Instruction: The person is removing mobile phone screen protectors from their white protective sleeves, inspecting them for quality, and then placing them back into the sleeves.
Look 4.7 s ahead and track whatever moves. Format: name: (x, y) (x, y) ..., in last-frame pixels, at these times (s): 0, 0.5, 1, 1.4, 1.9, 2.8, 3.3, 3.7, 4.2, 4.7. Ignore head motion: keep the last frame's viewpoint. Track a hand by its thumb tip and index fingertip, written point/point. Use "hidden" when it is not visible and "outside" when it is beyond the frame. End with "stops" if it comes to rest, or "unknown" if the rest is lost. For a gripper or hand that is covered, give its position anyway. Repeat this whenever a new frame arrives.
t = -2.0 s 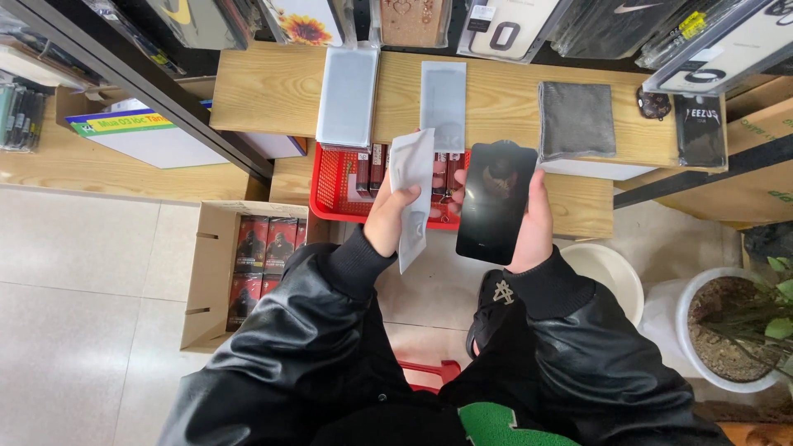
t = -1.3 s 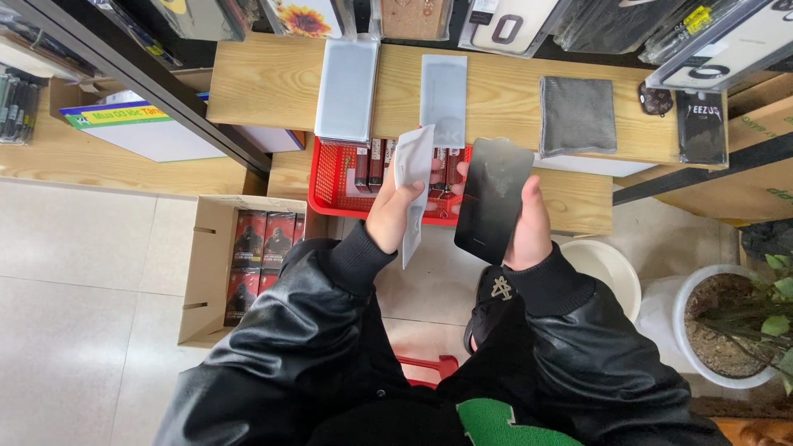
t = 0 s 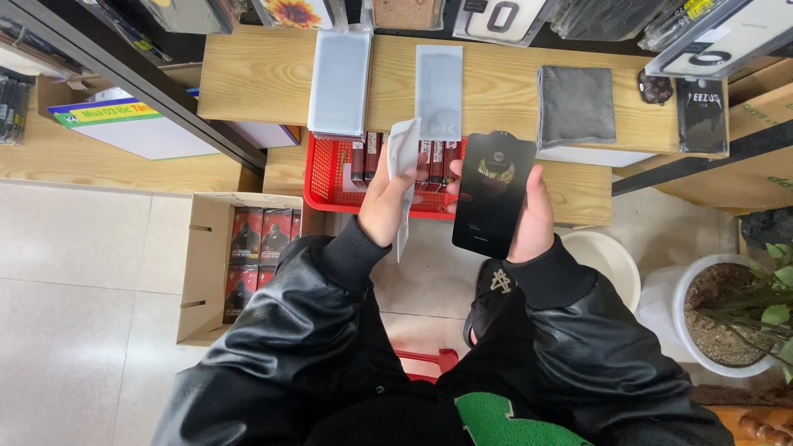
black screen protector: (493, 195) (492, 196) (466, 182) (414, 166) (410, 161) (416, 168) (407, 165) (409, 165) (470, 190) (502, 195)
white protective sleeve: (404, 183) (409, 197) (448, 186) (398, 215) (394, 235) (399, 247) (400, 244) (402, 241) (457, 202) (441, 209)
left hand: (410, 169)/(403, 133) (422, 177)/(425, 152) (471, 210)/(453, 146) (392, 148)/(434, 145) (380, 145)/(433, 146) (378, 152)/(430, 151) (375, 148)/(432, 147) (378, 148)/(431, 146) (464, 208)/(482, 175) (442, 197)/(444, 187)
right hand: (542, 164)/(475, 149) (534, 170)/(478, 137) (472, 190)/(493, 139) (516, 161)/(480, 152) (492, 198)/(489, 227) (492, 193)/(492, 210) (500, 194)/(519, 210) (492, 199)/(500, 204) (475, 188)/(503, 134) (540, 181)/(524, 129)

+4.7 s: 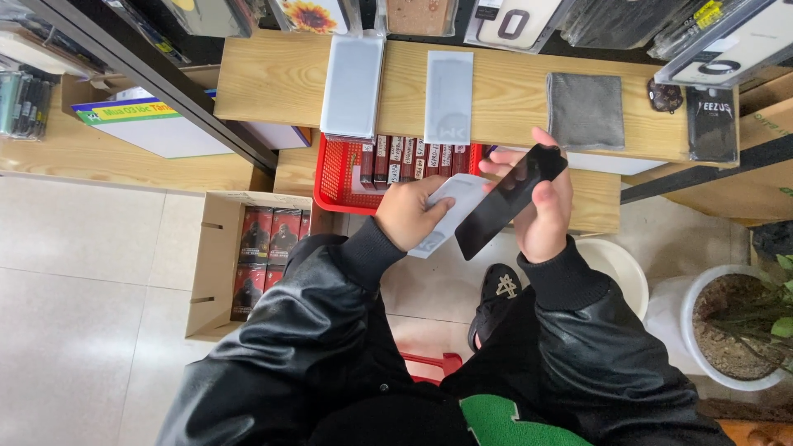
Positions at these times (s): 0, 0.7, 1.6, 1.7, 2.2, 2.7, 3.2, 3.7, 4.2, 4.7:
black screen protector: (509, 201) (533, 171) (523, 173) (521, 173) (502, 182) (478, 172) (454, 180) hidden hidden hidden
white protective sleeve: (449, 213) (435, 224) (443, 211) (443, 211) (441, 202) (444, 196) (437, 228) (439, 229) (456, 217) (452, 224)
left hand: (450, 202)/(452, 192) (448, 189)/(454, 185) (444, 192)/(452, 189) (444, 193)/(451, 190) (452, 198)/(459, 193) (453, 193)/(459, 186) (448, 180)/(452, 179) (441, 173)/(448, 177) (458, 224)/(461, 175) (462, 215)/(460, 206)
right hand: (547, 188)/(532, 136) (594, 157)/(574, 138) (576, 156)/(564, 146) (577, 155)/(566, 146) (548, 160)/(565, 150) (470, 186)/(506, 147) (454, 210)/(464, 171) (458, 206)/(462, 178) (480, 196)/(480, 174) (473, 200)/(476, 179)

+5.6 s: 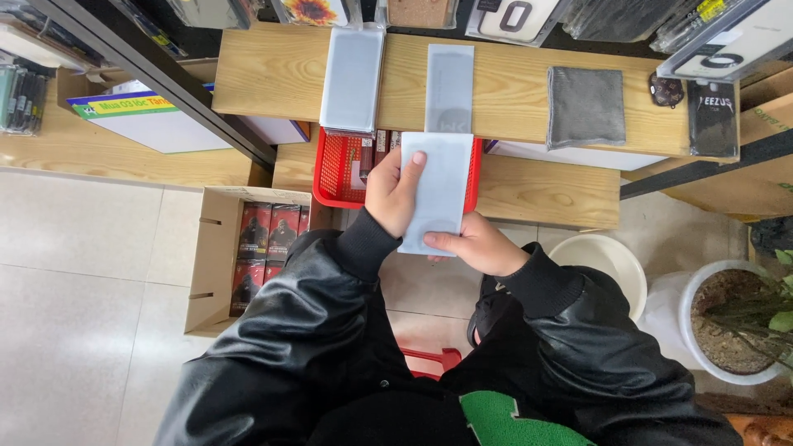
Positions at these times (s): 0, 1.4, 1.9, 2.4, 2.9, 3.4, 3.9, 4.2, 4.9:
white protective sleeve: (435, 193) (473, 156) (425, 202) (449, 235) (463, 218) (419, 153) (352, 80) (358, 77) (354, 73)
left hand: (414, 146)/(423, 162) (460, 196)/(453, 187) (407, 145)/(415, 166) (450, 181)/(447, 192) (473, 219)/(464, 204) (416, 147)/(403, 135) (346, 79)/(326, 58) (352, 81)/(344, 69) (376, 101)/(348, 72)
right hand: (417, 239)/(418, 250) (458, 190)/(456, 207) (427, 235)/(425, 248) (456, 199)/(448, 212) (499, 162)/(494, 188) (439, 201)/(439, 218) (442, 217)/(438, 217) stops

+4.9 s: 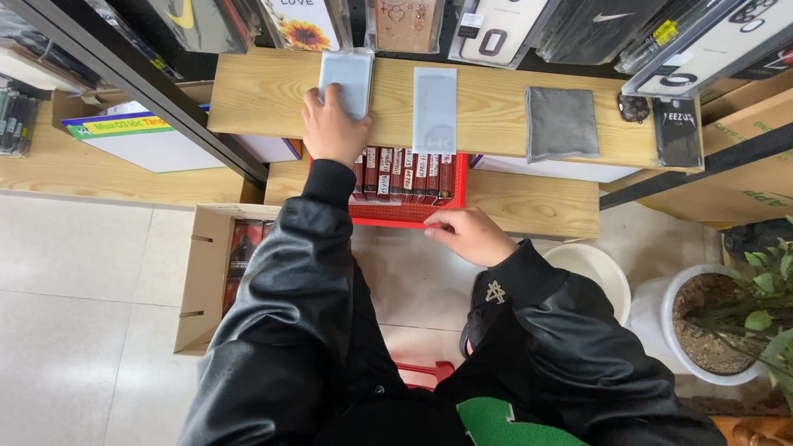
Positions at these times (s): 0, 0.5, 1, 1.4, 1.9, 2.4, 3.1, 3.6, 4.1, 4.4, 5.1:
white protective sleeve: (435, 110) (435, 110) (447, 112) (455, 121) (426, 143) (428, 154) (454, 159) (453, 171) (462, 173) (445, 178) (429, 173)
black screen protector: hidden hidden hidden hidden hidden hidden hidden hidden (445, 126) (433, 119) (413, 101)
left hand: (368, 120)/(340, 93) (411, 136)/(398, 109) (446, 174)/(433, 179) (403, 127)/(406, 134) (387, 105)/(446, 117) (385, 117)/(449, 128) (446, 184)/(453, 155) (423, 158)/(448, 151) (406, 143)/(479, 175) (396, 140)/(470, 166) (402, 144)/(453, 151)
right hand: (431, 230)/(425, 225) (453, 157)/(454, 172) (456, 150)/(451, 155) (474, 155)/(468, 160) (473, 163)/(452, 182) (516, 163)/(497, 163) (421, 223)/(426, 243) (422, 231)/(430, 251) (426, 227)/(419, 224) (416, 236)/(411, 238) (424, 236)/(421, 241)

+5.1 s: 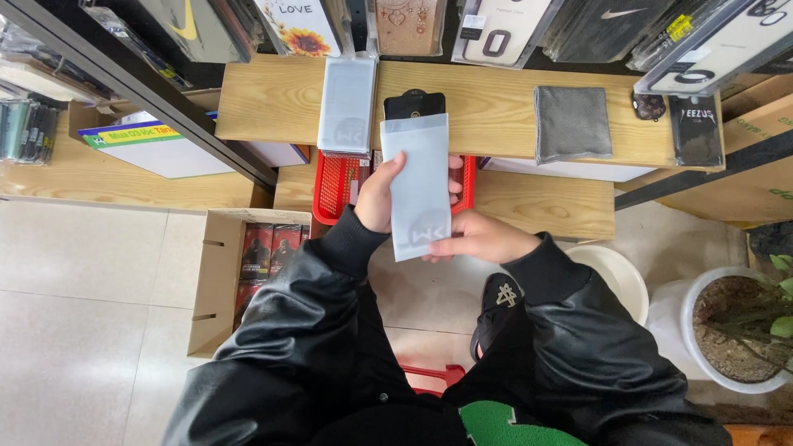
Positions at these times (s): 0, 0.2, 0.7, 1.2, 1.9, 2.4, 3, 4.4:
white protective sleeve: (418, 187) (439, 219) (470, 268) (476, 288) (453, 305) (438, 304) (430, 293) (416, 292)
black screen protector: (414, 105) (449, 140) (484, 197) (536, 189) (465, 236) (450, 240) (437, 226) (430, 226)
left hand: (402, 150)/(455, 155) (436, 187)/(472, 182) (471, 230)/(509, 229) (480, 246)/(524, 269) (448, 200)/(503, 219) (425, 186)/(479, 202) (406, 177)/(454, 179) (403, 177)/(451, 167)
right hand: (428, 242)/(425, 247) (497, 177)/(470, 160) (508, 196)/(470, 176) (602, 129)/(552, 123) (516, 156)/(474, 167) (496, 169)/(461, 156) (462, 215)/(444, 164) (453, 237)/(422, 196)

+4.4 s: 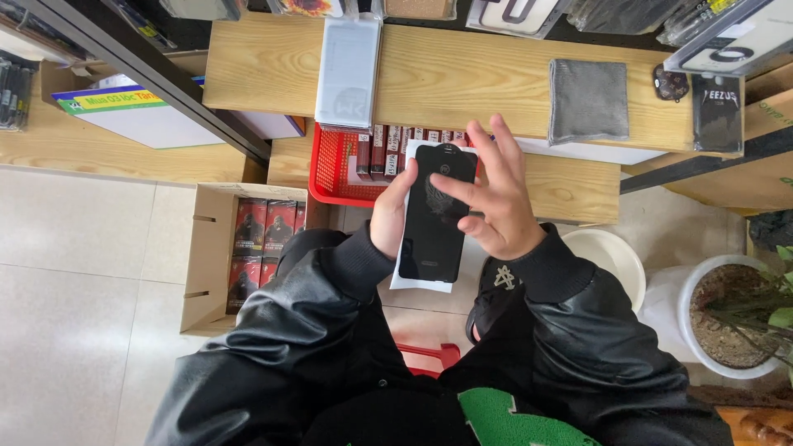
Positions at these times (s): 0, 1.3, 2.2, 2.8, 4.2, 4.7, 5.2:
white protective sleeve: (420, 282) (394, 255) (414, 284) (378, 190) (405, 270) (410, 286) (408, 283)
black screen protector: (437, 213) (410, 182) (437, 218) (410, 185) (423, 198) (442, 227) (439, 218)
left hand: (410, 159)/(462, 148) (375, 135)/(425, 116) (412, 169)/(453, 168) (369, 139)/(421, 116) (393, 142)/(449, 150) (434, 172)/(458, 169) (427, 169)/(460, 173)
right hand: (463, 227)/(430, 181) (413, 296)/(379, 249) (473, 213)/(460, 145) (409, 309)/(375, 264) (424, 287)/(389, 231) (453, 228)/(434, 163) (460, 209)/(453, 142)

